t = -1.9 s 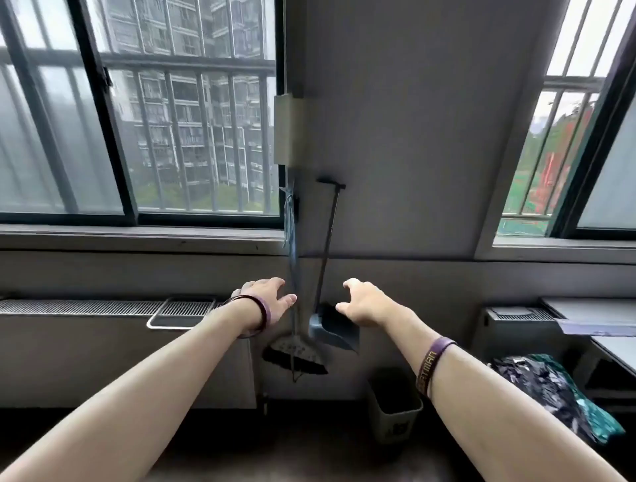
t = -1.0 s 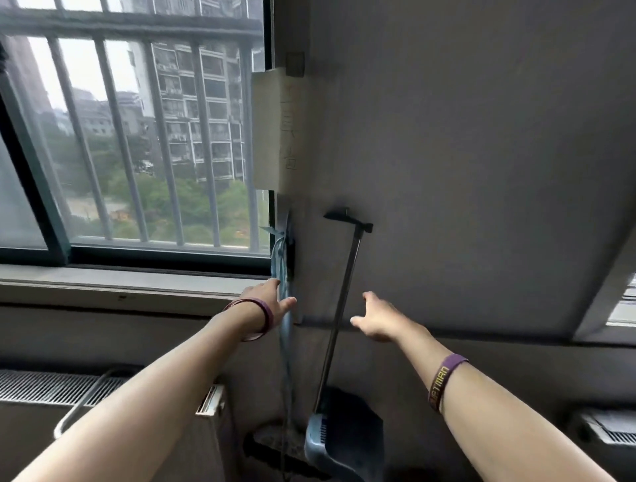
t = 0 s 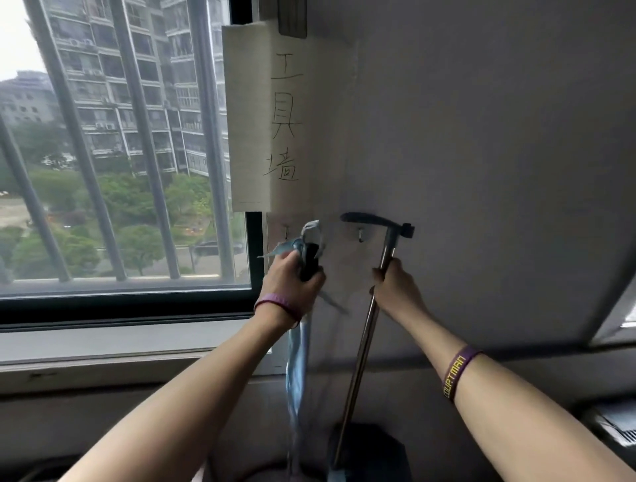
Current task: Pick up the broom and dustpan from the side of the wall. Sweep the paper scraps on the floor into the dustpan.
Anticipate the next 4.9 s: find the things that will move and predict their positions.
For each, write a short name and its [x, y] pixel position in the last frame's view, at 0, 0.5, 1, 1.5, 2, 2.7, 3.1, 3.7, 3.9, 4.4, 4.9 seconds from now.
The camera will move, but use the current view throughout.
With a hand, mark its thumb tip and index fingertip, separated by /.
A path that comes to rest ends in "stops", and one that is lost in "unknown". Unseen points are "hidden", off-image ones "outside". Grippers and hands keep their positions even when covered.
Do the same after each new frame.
broom with white head and blue ribbon: [296, 368] [382, 439] outside outside outside hidden hidden hidden hidden outside outside
blue long-handled dustpan: [366, 453] outside outside hidden hidden hidden hidden hidden hidden outside outside
left hand: [321, 271]/[311, 273] [487, 375]/[492, 361] outside unknown
right hand: [372, 269]/[381, 272] [471, 305]/[480, 320] outside unknown

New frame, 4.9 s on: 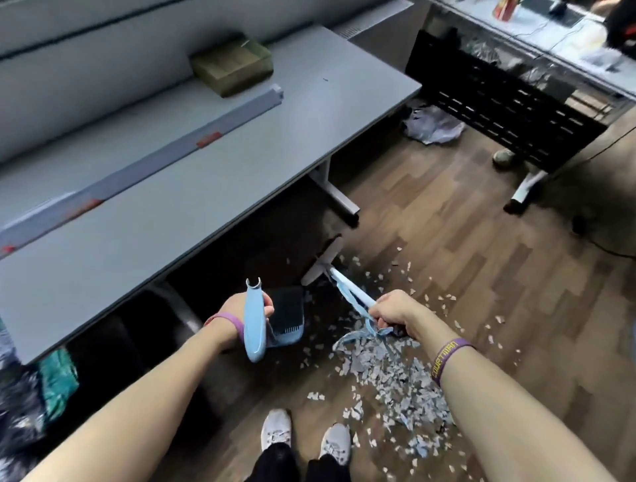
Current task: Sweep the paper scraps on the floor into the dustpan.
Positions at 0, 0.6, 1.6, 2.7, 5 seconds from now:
broom with white head and blue ribbon: [354, 291] [333, 287] [442, 391] [491, 290] [598, 361]
blue long-handled dustpan: [281, 316] [289, 319] [341, 320] [431, 249] outside
pile of paper scraps: [396, 380] [396, 380] [401, 396] [421, 365] [440, 356]
left hand: [268, 314]/[268, 316] [258, 333]/[270, 331] [307, 275]/[320, 299] [418, 233]/[422, 239] outside
right hand: [374, 316]/[371, 320] [361, 316]/[356, 307] [473, 435]/[483, 443] [528, 332]/[512, 321] [567, 355]/[551, 363]

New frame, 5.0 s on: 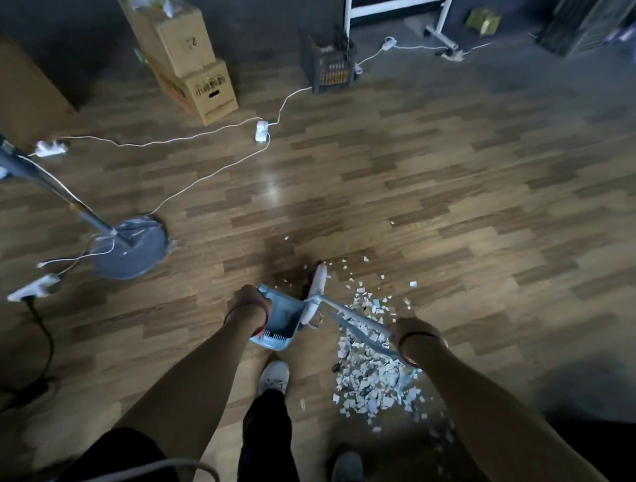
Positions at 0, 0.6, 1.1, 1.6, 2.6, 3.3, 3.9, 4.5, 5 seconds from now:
broom with white head and blue ribbon: [353, 316] [239, 219] [298, 228] [393, 315] [386, 185] [423, 256] [433, 314] [532, 365] [451, 310]
blue long-handled dustpan: [279, 318] [175, 213] [242, 202] [345, 254] [353, 140] [414, 193] [438, 232] [505, 253] [474, 242]
pile of paper scraps: [373, 368] [310, 296] [332, 285] [367, 321] [376, 259] [399, 267] [401, 300] [434, 330] [431, 296]
left hand: [269, 301]/[261, 303] [163, 211]/[163, 221] [240, 197]/[238, 205] [335, 246]/[332, 248] [344, 138]/[343, 143] [406, 193]/[407, 197] [438, 217]/[437, 221] [484, 228]/[483, 229] [481, 227]/[477, 228]
right hand: [390, 337]/[395, 337] [259, 226]/[266, 230] [326, 242]/[331, 245] [422, 351]/[422, 354] [394, 209]/[393, 213] [428, 285]/[422, 291] [411, 339]/[407, 342] [494, 370]/[493, 376] [407, 292]/[406, 292]

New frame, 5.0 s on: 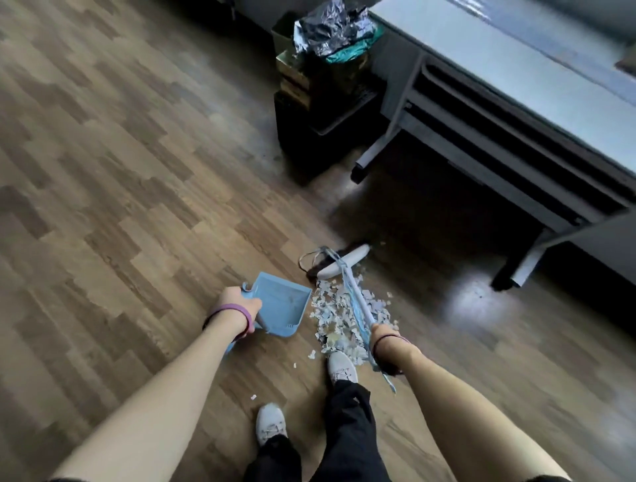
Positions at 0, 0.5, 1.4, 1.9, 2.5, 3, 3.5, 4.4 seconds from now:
broom with white head and blue ribbon: [358, 296] [376, 280] [388, 271] [335, 338] [346, 316] [340, 295] [326, 288] [340, 290]
blue long-handled dustpan: [279, 304] [285, 296] [304, 240] [258, 276] [259, 316] [271, 316] [268, 320] [253, 325]
pile of paper scraps: [343, 318] [349, 326] [348, 293] [309, 321] [315, 317] [315, 317] [297, 317] [243, 312]
left hand: [254, 303]/[257, 307] [264, 285]/[265, 291] [283, 237]/[283, 241] [237, 271]/[239, 270] [243, 304]/[240, 304] [261, 304]/[260, 304] [266, 308]/[264, 309] [244, 321]/[248, 318]
right hand: [367, 349]/[365, 349] [392, 317]/[392, 312] [385, 310]/[381, 309] [320, 377]/[324, 373] [337, 329]/[343, 313] [347, 298]/[345, 299] [336, 275]/[328, 292] [342, 266]/[340, 278]

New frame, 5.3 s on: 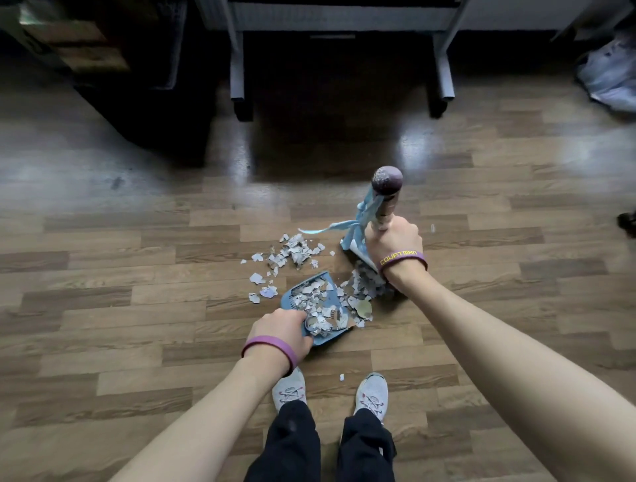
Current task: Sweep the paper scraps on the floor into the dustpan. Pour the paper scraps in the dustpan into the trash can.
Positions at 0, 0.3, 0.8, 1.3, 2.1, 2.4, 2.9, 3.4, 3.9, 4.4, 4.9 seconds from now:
broom with white head and blue ribbon: [371, 224] [362, 214] [330, 156] [223, 223] [182, 182] [65, 88] [17, 61] outside hidden hidden hidden
blue long-handled dustpan: [316, 310] [308, 322] [270, 319] [210, 321] [183, 353] [152, 377] [131, 391] outside outside outside outside
pile of paper scraps: [323, 301] [309, 318] [246, 322] [215, 319] [186, 347] [159, 372] [137, 384] outside outside outside outside
left hand: [309, 327]/[305, 326] [301, 331]/[296, 329] [247, 328]/[247, 328] [195, 330]/[194, 331] [147, 366]/[159, 366] [97, 396]/[113, 390] [19, 391]/[40, 384] outside outside outside outside
right hand: [376, 220]/[374, 230] [352, 218]/[351, 234] [318, 153]/[316, 174] [218, 215]/[226, 233] [184, 208]/[177, 218] [76, 97]/[71, 124] outside/[21, 79] outside unknown

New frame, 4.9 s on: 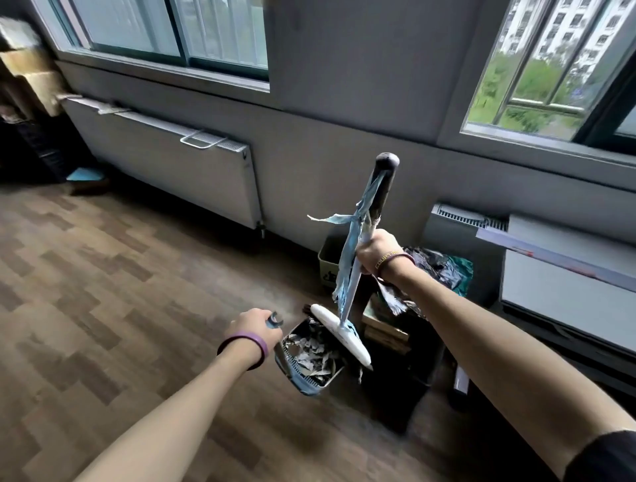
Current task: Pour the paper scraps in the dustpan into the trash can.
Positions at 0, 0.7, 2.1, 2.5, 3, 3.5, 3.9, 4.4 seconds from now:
broom with white head and blue ribbon: [358, 248] [331, 164] [370, 148] [367, 152] [365, 155] [369, 154] [370, 153] [367, 148]
blue long-handled dustpan: [310, 356] [276, 229] [321, 176] [322, 179] [323, 179] [325, 178] stops
pile of paper scraps: [311, 354] [279, 230] [323, 177] [325, 180] [328, 180] [328, 182] [333, 185] [326, 187]
left hand: [274, 324]/[272, 333] [260, 206]/[259, 213] [315, 184]/[318, 187] [314, 192]/[319, 197] [316, 200]/[320, 202] [317, 202]/[319, 205] [312, 206]/[313, 210] [303, 201]/[304, 204]
right hand: [359, 241]/[358, 256] [330, 160]/[328, 169] [371, 144]/[370, 150] [367, 149]/[366, 154] [366, 151]/[365, 157] [370, 151]/[368, 157] [372, 148]/[370, 155] [370, 143]/[368, 151]

